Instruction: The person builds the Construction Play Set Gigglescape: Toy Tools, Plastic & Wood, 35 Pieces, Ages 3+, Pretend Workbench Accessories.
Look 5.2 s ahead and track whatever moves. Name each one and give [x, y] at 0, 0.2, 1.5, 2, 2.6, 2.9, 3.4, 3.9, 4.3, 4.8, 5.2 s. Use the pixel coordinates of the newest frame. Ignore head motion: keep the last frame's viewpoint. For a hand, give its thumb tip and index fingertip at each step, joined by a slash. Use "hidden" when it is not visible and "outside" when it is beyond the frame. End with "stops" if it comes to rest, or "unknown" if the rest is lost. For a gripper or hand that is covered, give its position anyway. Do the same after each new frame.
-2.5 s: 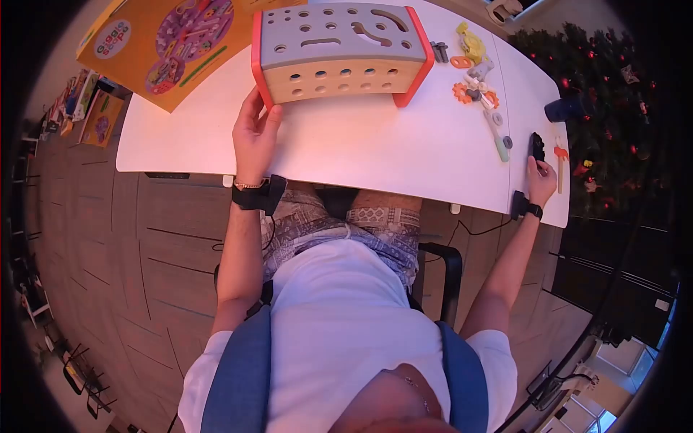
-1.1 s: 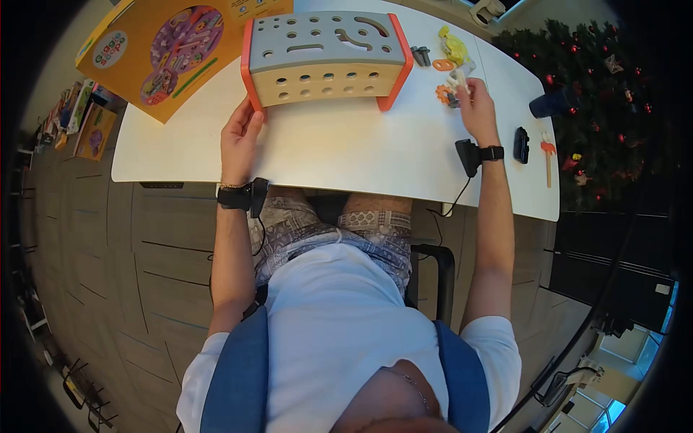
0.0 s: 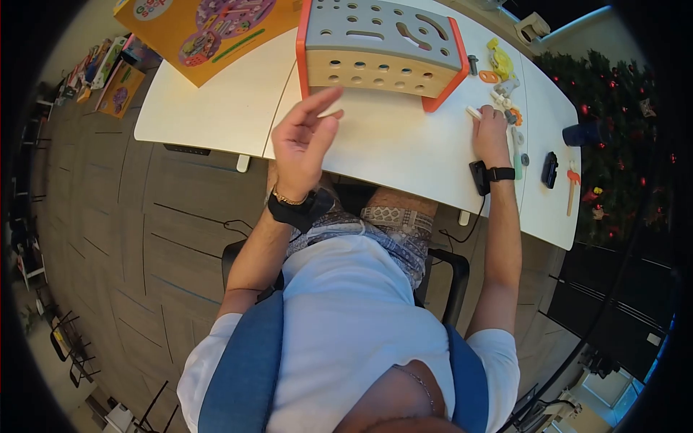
white toy peg: [474, 113] [474, 113] [375, 126] [386, 136] [380, 129] [377, 106] [359, 71] stops
orange toy gear: hidden hidden [370, 108] [390, 127] [383, 128] [378, 108] [368, 78] [361, 66] stops
left hand: [324, 113]/[326, 85] [354, 126]/[362, 107] [339, 111]/[360, 93] [370, 140]/[366, 95] [366, 141]/[367, 106] [324, 90]/[318, 61] [364, 69]/[358, 30] [363, 82]/[355, 32] [345, 69]/[356, 33] [345, 62]/[355, 32] [344, 59]/[354, 30]
right hand: [476, 117]/[480, 108] [477, 116]/[482, 108] [371, 136]/[368, 117] [371, 144]/[383, 119] [376, 142]/[382, 123] [377, 118]/[382, 100] [365, 88]/[372, 71] [371, 75]/[390, 28] [365, 77]/[388, 30] [361, 75]/[379, 34] [360, 73]/[379, 33]

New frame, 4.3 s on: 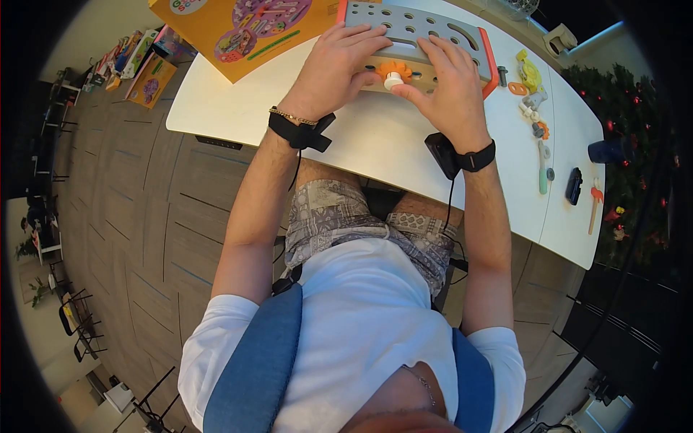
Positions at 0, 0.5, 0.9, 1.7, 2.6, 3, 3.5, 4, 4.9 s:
wooden toy workbench with grey top and red ends: [416, 47] [416, 46] [416, 47] [415, 47] [415, 48] [414, 43] [415, 51] [421, 49] [403, 55]
left hand: [378, 75]/[389, 39] [379, 67]/[388, 38] [377, 64]/[388, 37] [381, 75]/[390, 39] [379, 75]/[388, 40] [381, 74]/[389, 37] [408, 89]/[431, 47] [394, 66]/[431, 39] [420, 107]/[427, 60]
right hand: [397, 83]/[420, 38] [394, 81]/[411, 42] [393, 79]/[411, 41] [405, 65]/[410, 39] [392, 80]/[410, 39] [394, 80]/[410, 37] [425, 123]/[438, 102] [437, 188]/[446, 185] [529, 128]/[532, 129]

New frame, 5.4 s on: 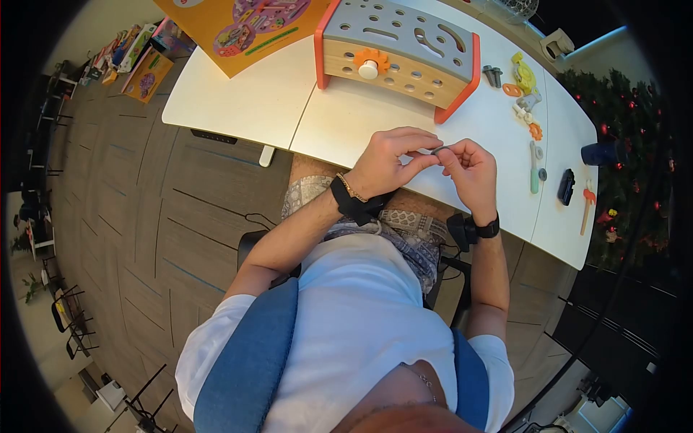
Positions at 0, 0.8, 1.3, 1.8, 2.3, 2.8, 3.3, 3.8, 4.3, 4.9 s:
wooden toy workbench with grey top and red ends: [397, 56] [397, 56] [397, 56] [397, 56] [403, 55] [412, 37] [436, 75] [449, 134] [450, 145] [450, 146]
white toy peg: [368, 69] [368, 69] [368, 69] hidden hidden hidden [400, 65] [417, 138] [408, 156] hidden
grey toy bolt: [439, 150] [415, 144] [425, 142] [424, 100] [425, 73] [425, 48] [416, 70] [405, 94] [398, 103] [398, 108]
dark grey toy nut: [542, 174] [542, 174] [542, 174] [542, 174] [542, 174] [545, 180] [513, 151] [439, 97] [420, 106] [421, 110]
left hand: [433, 157]/[439, 141] [413, 148]/[419, 136] [418, 146]/[417, 132] [379, 74]/[424, 43] [418, 72]/[435, 45] [401, 53]/[444, 16] [418, 33]/[399, 17] [434, 105]/[413, 86] [429, 119]/[405, 91] [429, 131]/[403, 90]
right hand: [439, 147]/[440, 152] [474, 130]/[476, 129] [435, 157]/[437, 131] [421, 109]/[431, 99] [426, 92]/[444, 105] [540, 177]/[543, 170] [538, 153]/[545, 134] [435, 109]/[441, 85] [424, 113]/[422, 87] [422, 115]/[413, 105]

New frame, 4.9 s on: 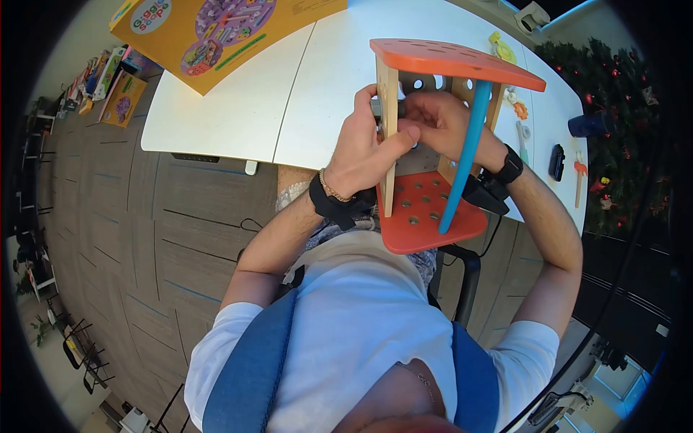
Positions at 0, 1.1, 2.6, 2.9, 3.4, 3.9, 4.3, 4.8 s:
wooden toy workbench with grey top and red ends: [435, 141] [472, 100] [366, 69] stops
grey toy bolt: [378, 108] [394, 88] hidden hidden hidden hidden hidden hidden
white toy bolt: hidden hidden [502, 92] [503, 91] [493, 67] [441, 68] [438, 64] [441, 68]
left hand: [412, 130]/[381, 88] [439, 143]/[390, 29] [399, 116]/[411, 68] [423, 105]/[422, 73] [422, 92]/[420, 69] [426, 79]/[421, 57] [437, 72]/[430, 28] [449, 84]/[439, 56]
right hand: [403, 114]/[393, 103] [503, 83]/[480, 63] [502, 96]/[508, 91] [504, 96]/[509, 87] [490, 72]/[499, 61] [445, 75]/[436, 58] [441, 66]/[443, 55] [528, 95]/[541, 98]

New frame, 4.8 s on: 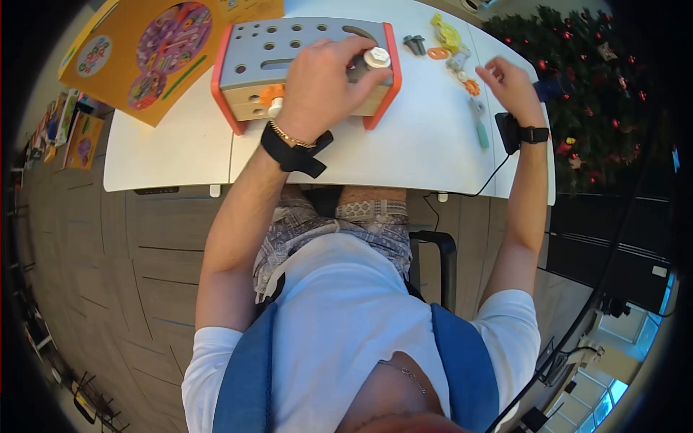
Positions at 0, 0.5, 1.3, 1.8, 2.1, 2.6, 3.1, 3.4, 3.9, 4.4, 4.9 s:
toy screwdriver with green handle: [480, 127] [479, 100] [363, 5] [373, 8] [348, 2] [368, 15] [374, 17] [378, 20] [369, 17] [440, 85] [433, 93]
orange two-hole link plate: [439, 53] [439, 53] [439, 53] [439, 53] [439, 53] [439, 53] [439, 53] [439, 53] [439, 53] [439, 53] [438, 70]
left hand: [387, 73]/[373, 47] [381, 69]/[370, 46] [387, 63]/[373, 39] [410, 38]/[402, 19] [411, 34]/[397, 22] [406, 43]/[404, 27] [405, 42]/[399, 22] [399, 44]/[396, 23] [392, 47]/[390, 24] [337, 95]/[332, 65] [338, 89]/[334, 65]
right hand: [475, 70]/[489, 70] [496, 113]/[499, 108] [437, 2]/outside outside outside [445, 17]/outside outside [398, 5]/[419, 1] [400, 2]/outside [457, 92]/[461, 89] [438, 43]/[434, 28]

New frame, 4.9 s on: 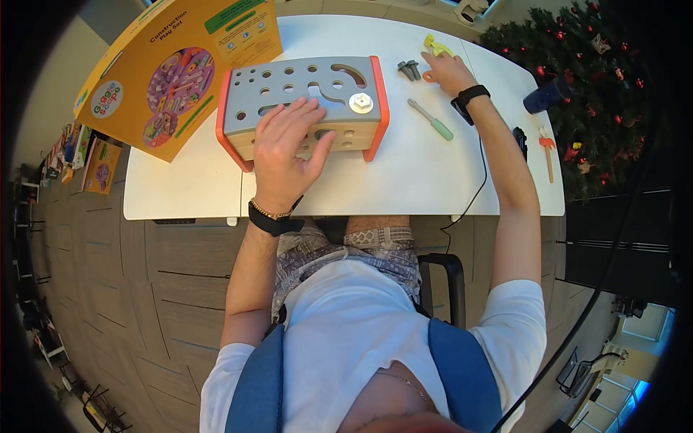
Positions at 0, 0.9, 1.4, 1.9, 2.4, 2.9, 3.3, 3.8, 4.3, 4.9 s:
orange two-hole link plate: [422, 101] [423, 153] [397, 187] [392, 174] [402, 174] [398, 172] [382, 167] [391, 157] [387, 158] [385, 179]
grey toy bolt: [404, 69] [404, 69] [414, 82] [427, 101] [414, 156] [404, 160] [384, 152] [384, 143] [392, 153] [388, 170]
grey toy bolt: [414, 69] [414, 69] [421, 75] [431, 83] [426, 113] [419, 146] [417, 137] [394, 175] [388, 183] [380, 192]
left hand: [329, 129]/[323, 108] [418, 164]/[412, 147] [395, 180]/[403, 183] [387, 170]/[398, 168] [399, 168]/[409, 172] [396, 165]/[402, 171] [383, 148]/[387, 161] [383, 143]/[393, 149] [393, 162]/[396, 155] [385, 210]/[388, 160]
right hand: [431, 66]/[425, 51] [430, 138]/[428, 136] [406, 62]/[410, 52] [423, 93]/[421, 80] [412, 159]/[410, 140] [414, 169]/[403, 145] [424, 150]/[420, 131] [393, 186]/[393, 165] [394, 177]/[404, 144] [382, 198]/[377, 145]

